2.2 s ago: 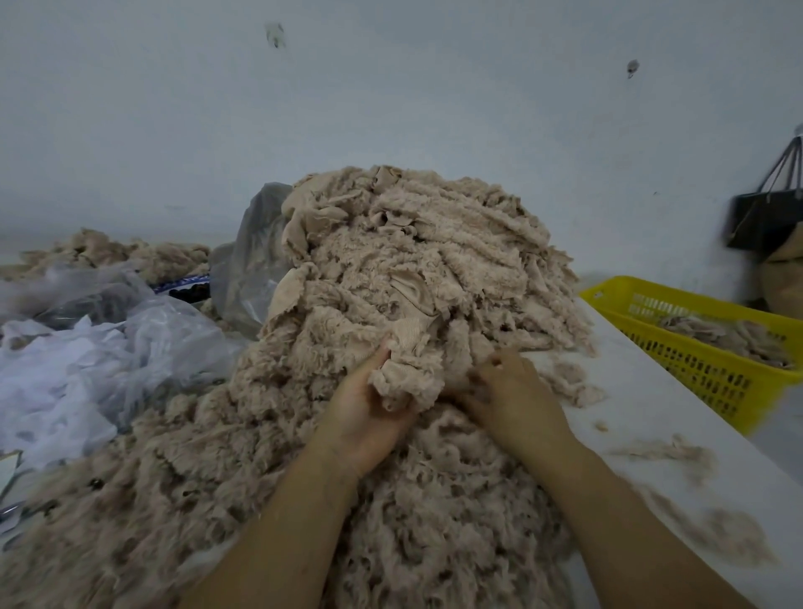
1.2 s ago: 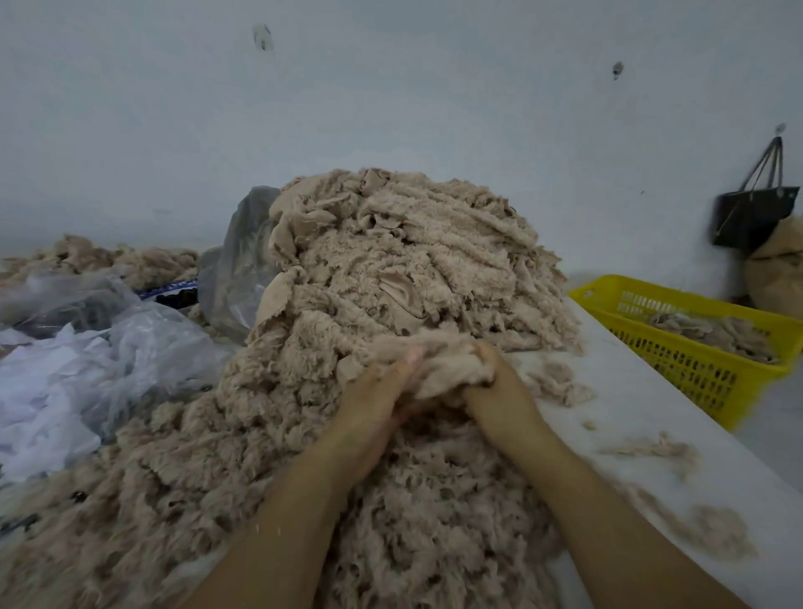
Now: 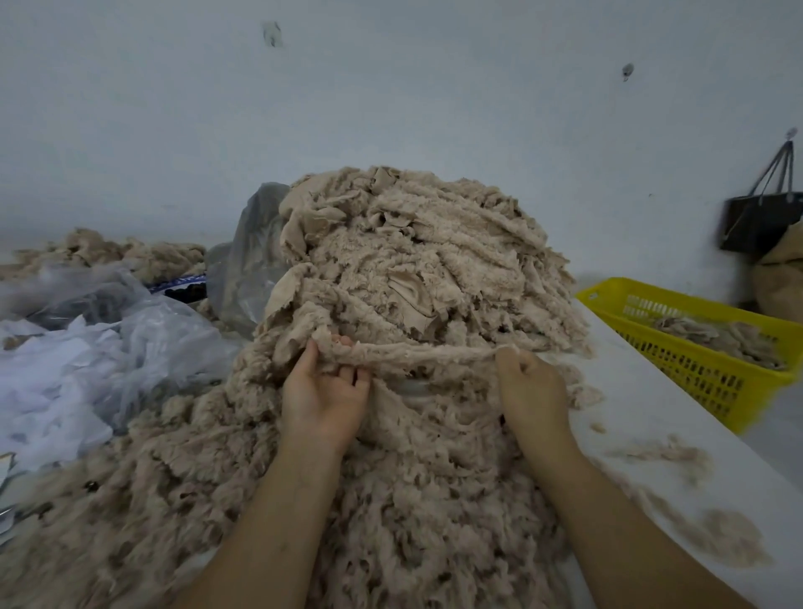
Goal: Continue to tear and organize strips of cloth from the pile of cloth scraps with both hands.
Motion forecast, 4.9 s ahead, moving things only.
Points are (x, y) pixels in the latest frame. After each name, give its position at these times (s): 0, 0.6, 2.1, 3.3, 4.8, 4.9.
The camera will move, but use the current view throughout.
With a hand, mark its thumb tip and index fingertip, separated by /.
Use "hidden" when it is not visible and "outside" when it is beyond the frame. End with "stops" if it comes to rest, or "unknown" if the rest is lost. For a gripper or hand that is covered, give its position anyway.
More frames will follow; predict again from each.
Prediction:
beige plush cloth piece: (414, 359) (401, 361) (463, 360) (420, 362) (443, 368) (426, 363)
left hand: (322, 334)/(340, 326) (423, 354)/(441, 362) (460, 368)/(456, 377) (431, 354)/(433, 342) (446, 364)/(443, 374) (428, 350)/(436, 361)
right hand: (498, 347)/(513, 384) (417, 390)/(423, 386) (443, 352)/(434, 366) (504, 323)/(480, 352) (461, 357)/(457, 356) (468, 350)/(470, 363)

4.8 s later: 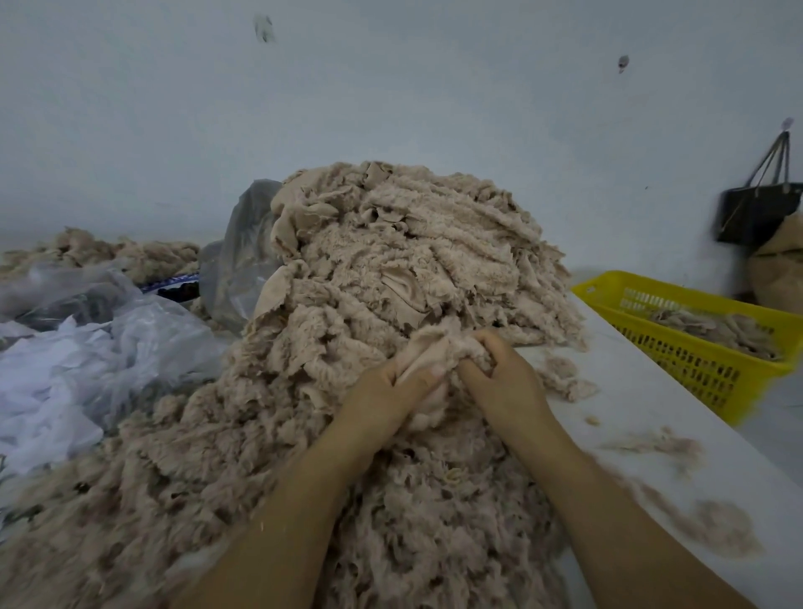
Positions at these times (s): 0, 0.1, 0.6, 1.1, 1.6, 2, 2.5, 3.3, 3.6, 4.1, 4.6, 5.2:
beige plush cloth piece: (437, 364) (419, 360) (397, 363) (419, 370) (415, 371) (607, 306) hidden hidden hidden hidden hidden hidden
beige plush cloth piece: hidden hidden hidden hidden hidden hidden hidden (456, 383) (483, 362) (427, 372) (419, 377) (448, 402)
left hand: (439, 360)/(436, 370) (420, 346)/(429, 357) (398, 337)/(418, 342) (415, 336)/(440, 337) (428, 346)/(428, 331) (404, 339)/(417, 337) (417, 407)/(420, 415) (391, 344)/(398, 363) (458, 382)/(458, 371) (413, 349)/(439, 362) (373, 331)/(400, 342) (424, 347)/(454, 360)
right hand: (454, 353)/(450, 352) (462, 346)/(464, 359) (415, 365)/(414, 326) (433, 375)/(451, 389) (394, 382)/(401, 357) (625, 313)/(593, 310) (424, 410)/(431, 417) (536, 324)/(529, 344) (516, 319)/(507, 317) (413, 372)/(414, 351) (507, 337)/(493, 364) (471, 341)/(464, 358)

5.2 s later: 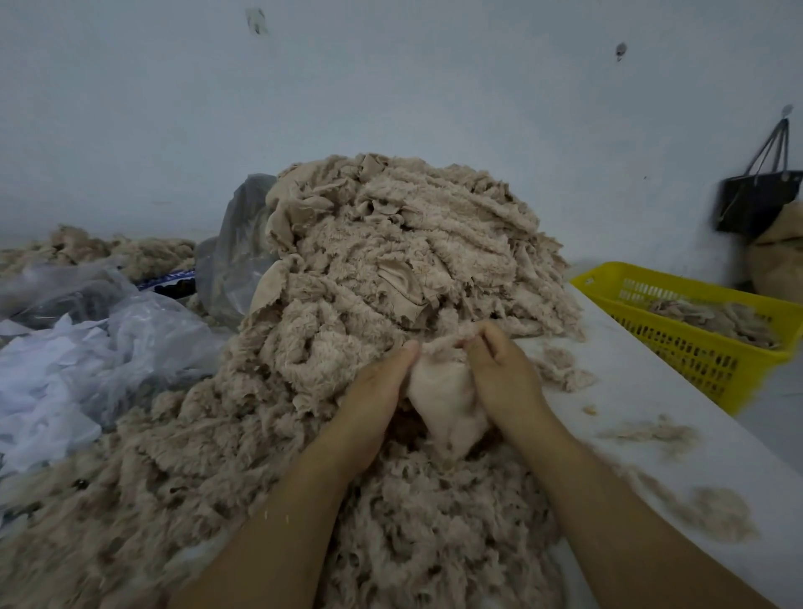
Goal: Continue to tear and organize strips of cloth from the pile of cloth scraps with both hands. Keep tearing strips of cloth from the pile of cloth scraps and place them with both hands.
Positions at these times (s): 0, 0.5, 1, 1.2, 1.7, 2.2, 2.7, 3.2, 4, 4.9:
beige plush cloth piece: (444, 392) (417, 353) (432, 356) (437, 352) (462, 349) (458, 347) (451, 366) (430, 370) (466, 350) (423, 382)
left hand: (419, 337)/(449, 350) (371, 318)/(394, 327) (403, 326)/(417, 333) (406, 325)/(421, 330) (410, 356)/(393, 380) (402, 339)/(409, 364) (428, 356)/(430, 386) (383, 326)/(410, 357) (393, 342)/(400, 362) (389, 324)/(418, 344)
right hand: (467, 331)/(459, 348) (474, 339)/(477, 336) (476, 316)/(459, 340) (482, 311)/(460, 328) (529, 316)/(508, 326) (535, 315)/(516, 311) (496, 314)/(470, 312) (438, 338)/(425, 373) (550, 311)/(518, 310) (433, 327)/(427, 353)

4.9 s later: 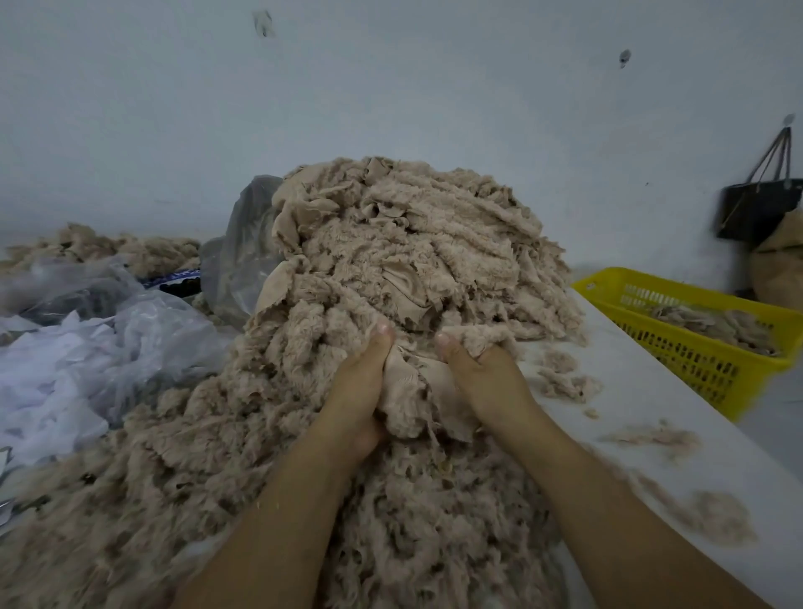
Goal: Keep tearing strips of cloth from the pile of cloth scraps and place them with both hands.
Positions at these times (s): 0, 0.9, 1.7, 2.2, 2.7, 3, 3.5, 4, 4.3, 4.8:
beige plush cloth piece: (427, 383) (424, 372) (436, 357) (415, 403) (441, 404) (431, 401) (464, 358) (480, 365) (444, 378) (443, 358)
left hand: (394, 325)/(422, 346) (419, 345)/(432, 357) (381, 326)/(406, 340) (374, 327)/(416, 341) (445, 357)/(430, 386) (412, 340)/(433, 360) (365, 348)/(371, 363) (402, 356)/(407, 368) (396, 332)/(404, 343) (417, 375)/(428, 377)
right hand: (437, 329)/(431, 354) (433, 349)/(420, 386) (492, 323)/(482, 328) (393, 390)/(392, 384) (439, 345)/(415, 369) (425, 339)/(404, 365) (525, 312)/(485, 323) (551, 304)/(485, 318) (497, 324)/(499, 335) (477, 322)/(479, 359)

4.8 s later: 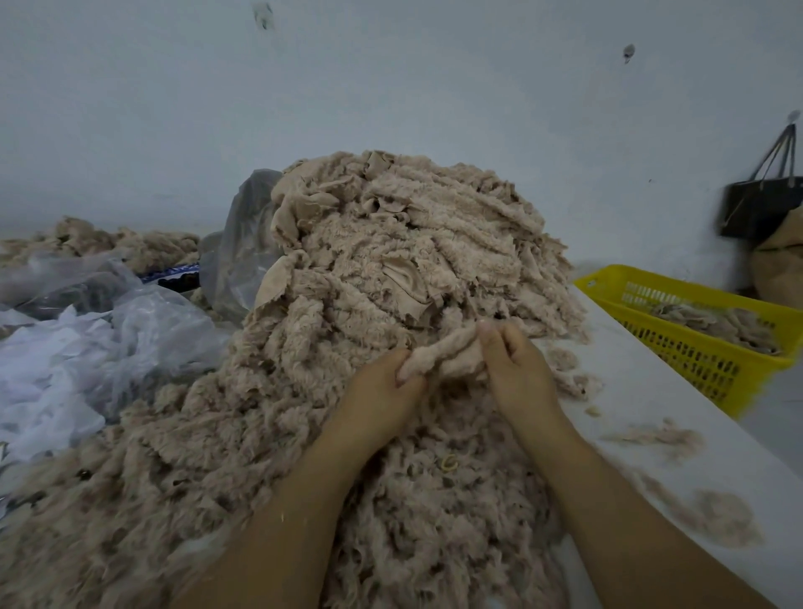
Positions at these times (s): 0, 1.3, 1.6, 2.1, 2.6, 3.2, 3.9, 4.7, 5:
beige plush cloth piece: (444, 355) (424, 338) (668, 298) hidden hidden hidden hidden hidden hidden
large beige plush cloth scrap: hidden hidden hidden (325, 322) (325, 322) (332, 317) (378, 334) (382, 341) (393, 351)
left hand: (418, 372)/(428, 374) (416, 341)/(438, 342) (303, 320)/(290, 304) (391, 330)/(396, 356) (397, 373)/(396, 369) (373, 341)/(369, 321) (428, 353)/(446, 376) (361, 322)/(389, 314) (415, 386)/(421, 380)
right hand: (479, 319)/(481, 357) (428, 373)/(427, 359) (601, 298)/(550, 310) (460, 334)/(439, 355) (435, 377)/(426, 371) (427, 383)/(456, 407) (444, 339)/(456, 371) (424, 372)/(458, 401) (442, 341)/(435, 344)

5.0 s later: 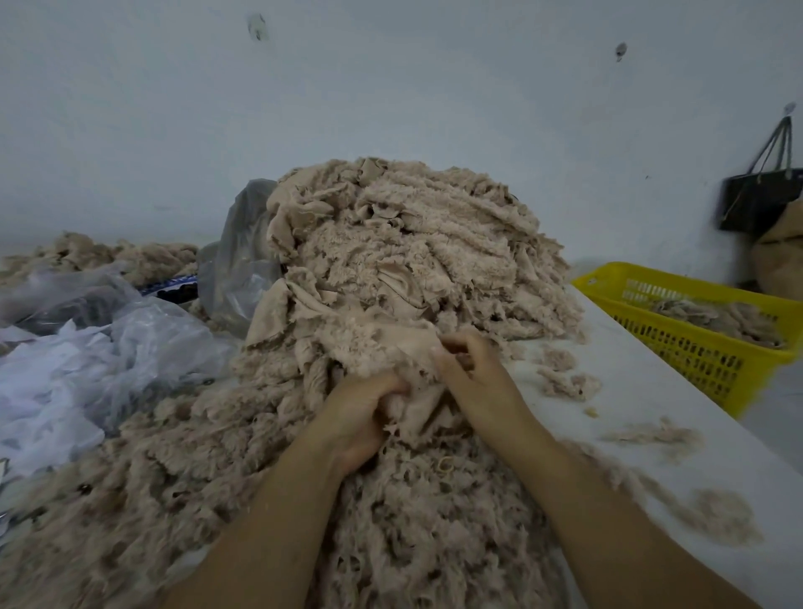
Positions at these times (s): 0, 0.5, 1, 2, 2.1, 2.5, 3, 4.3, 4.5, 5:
large beige plush cloth scrap: (386, 358) (391, 365) (373, 365) (382, 353) (384, 358) (397, 359) (386, 357) (395, 354) (395, 351) (398, 347)
left hand: (412, 391)/(417, 385) (397, 386)/(421, 368) (289, 333)/(289, 302) (436, 358)/(435, 384) (428, 361)/(420, 380) (398, 356)/(408, 357) (411, 356)/(426, 364) (421, 351)/(428, 371) (427, 359)/(426, 383) (361, 328)/(382, 333)
right hand: (435, 347)/(430, 349) (451, 345)/(467, 375) (488, 351)/(497, 379) (439, 354)/(443, 372) (436, 360)/(438, 375) (457, 344)/(465, 373) (430, 345)/(432, 356) (429, 382)/(418, 348) (431, 387)/(421, 354) (480, 366)/(475, 361)

